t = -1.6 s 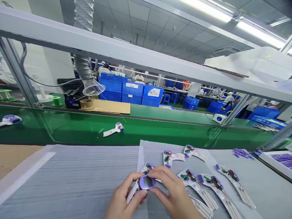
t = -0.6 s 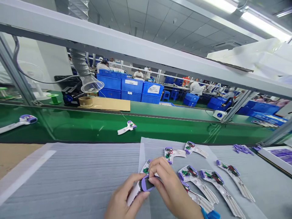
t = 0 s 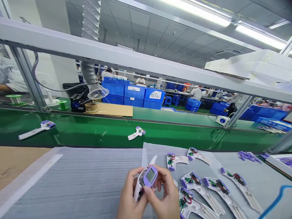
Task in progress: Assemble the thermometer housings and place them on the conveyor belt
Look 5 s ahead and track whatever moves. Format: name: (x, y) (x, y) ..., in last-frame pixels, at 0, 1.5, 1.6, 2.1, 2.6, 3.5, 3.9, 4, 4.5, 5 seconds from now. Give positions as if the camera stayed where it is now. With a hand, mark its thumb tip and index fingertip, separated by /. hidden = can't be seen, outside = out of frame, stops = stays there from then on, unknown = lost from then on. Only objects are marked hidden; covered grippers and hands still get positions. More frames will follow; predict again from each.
white and purple thermometer housing: (146, 178) (214, 152) (231, 156) (240, 172) stops
white and purple thermometer housing: (138, 133) (156, 128) (156, 129) (162, 137) (141, 187) (148, 193) (148, 194) (149, 195) (144, 187) (143, 187)
left hand: (147, 184)/(144, 172) (158, 132)/(156, 129) (156, 131)/(154, 130) (166, 146)/(161, 149) (148, 189)/(148, 174) (150, 198)/(153, 184) (150, 200)/(154, 184) (151, 202)/(156, 186) (148, 191)/(149, 180) (147, 193)/(150, 180)
right hand: (148, 185)/(152, 169) (215, 158)/(216, 155) (231, 160)/(233, 160) (185, 142)/(185, 139) (149, 176)/(147, 178) (157, 198)/(152, 187) (157, 197)/(154, 189) (157, 190)/(156, 187) (156, 181)/(156, 182) (157, 180)/(154, 186)

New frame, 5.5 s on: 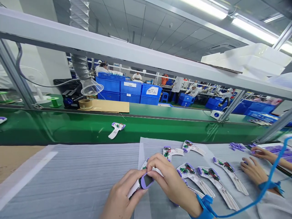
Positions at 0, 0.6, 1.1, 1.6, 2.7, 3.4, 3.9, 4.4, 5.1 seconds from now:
white and purple thermometer housing: (142, 182) (142, 184) (140, 178) (139, 173) (144, 172) (146, 174) (148, 177) (186, 151) (221, 147)
white and purple thermometer housing: (117, 129) (117, 129) (117, 129) (117, 129) (117, 129) (117, 129) (117, 129) (117, 129) (167, 124)
left hand: (143, 187)/(149, 173) (145, 189)/(150, 178) (142, 180)/(146, 168) (143, 176)/(145, 167) (151, 180)/(146, 162) (152, 180)/(148, 162) (151, 181)/(152, 168) (191, 157)/(190, 157) (167, 126)/(166, 126)
right hand: (149, 170)/(149, 177) (149, 169)/(148, 176) (150, 168)/(150, 171) (151, 175)/(150, 180) (150, 182)/(152, 169) (148, 185)/(151, 170) (149, 187)/(154, 170) (188, 153)/(183, 152) (219, 143)/(218, 142)

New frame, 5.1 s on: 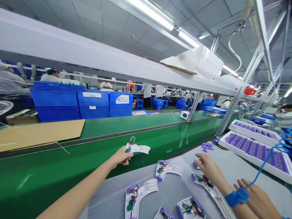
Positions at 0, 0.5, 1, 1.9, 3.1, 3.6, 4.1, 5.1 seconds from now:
white and purple thermometer housing: (199, 165) (206, 158) stops
white and purple thermometer housing: (136, 148) (123, 183) outside outside outside outside outside hidden

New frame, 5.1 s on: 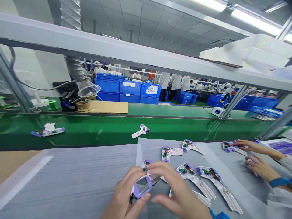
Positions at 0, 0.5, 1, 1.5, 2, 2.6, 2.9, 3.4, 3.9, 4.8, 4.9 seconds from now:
white and purple thermometer housing: (141, 187) (216, 152) (236, 176) (236, 176) (236, 176) (236, 176) (236, 176) (236, 176) hidden hidden hidden
white and purple thermometer housing: (142, 131) (149, 126) (159, 134) (137, 201) (134, 193) (134, 195) (134, 197) (131, 192) (134, 178) (135, 181) (135, 182)
left hand: (146, 194)/(152, 180) (146, 129)/(144, 125) (155, 146)/(153, 137) (143, 212)/(146, 178) (140, 193)/(141, 182) (139, 197)/(141, 185) (139, 199)/(143, 187) (139, 193)/(141, 183) (134, 184)/(136, 173) (141, 186)/(139, 172) (141, 187)/(139, 173)
right hand: (151, 200)/(146, 179) (220, 154)/(220, 156) (169, 137)/(169, 136) (143, 187)/(138, 182) (143, 193)/(139, 186) (145, 197)/(139, 188) (145, 196)/(145, 190) (146, 185)/(145, 192) (136, 183)/(142, 169) (137, 189)/(141, 177) (134, 191)/(140, 177)

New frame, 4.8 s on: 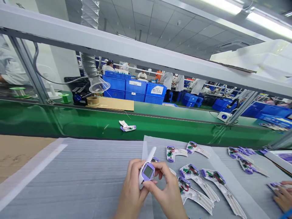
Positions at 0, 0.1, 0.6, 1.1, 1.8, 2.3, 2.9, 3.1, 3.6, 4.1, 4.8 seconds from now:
white and purple thermometer housing: (146, 171) (146, 171) (148, 170) (238, 164) (233, 176) stops
white and purple thermometer housing: (127, 127) (127, 127) (127, 127) (145, 120) (162, 151) (159, 180) (148, 181) (148, 180) (148, 182) (150, 183) (144, 168)
left hand: (150, 177)/(148, 165) (150, 178)/(148, 166) (156, 171)/(159, 169) (148, 119)/(151, 122) (153, 145)/(155, 146) unknown
right hand: (146, 180)/(150, 169) (144, 180)/(149, 169) (160, 176)/(156, 168) (242, 170)/(244, 171) (163, 162)/(162, 155) (156, 168)/(151, 165) (157, 183)/(151, 175) (158, 184)/(153, 178) (158, 183)/(155, 180) (156, 173)/(155, 178) (150, 175)/(156, 161)

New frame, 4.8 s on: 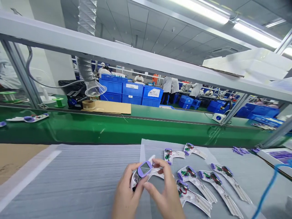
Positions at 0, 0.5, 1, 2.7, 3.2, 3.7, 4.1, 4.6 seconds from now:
white and purple thermometer housing: (142, 173) (143, 173) (144, 174) hidden hidden hidden (242, 156) hidden
white and purple thermometer housing: (31, 118) (31, 118) (31, 118) hidden (76, 124) (123, 132) (137, 143) (123, 174)
left hand: (146, 175)/(144, 168) (150, 179)/(140, 167) (151, 178)/(145, 170) unknown
right hand: (149, 179)/(154, 165) (146, 185)/(148, 166) (145, 184)/(147, 166) unknown

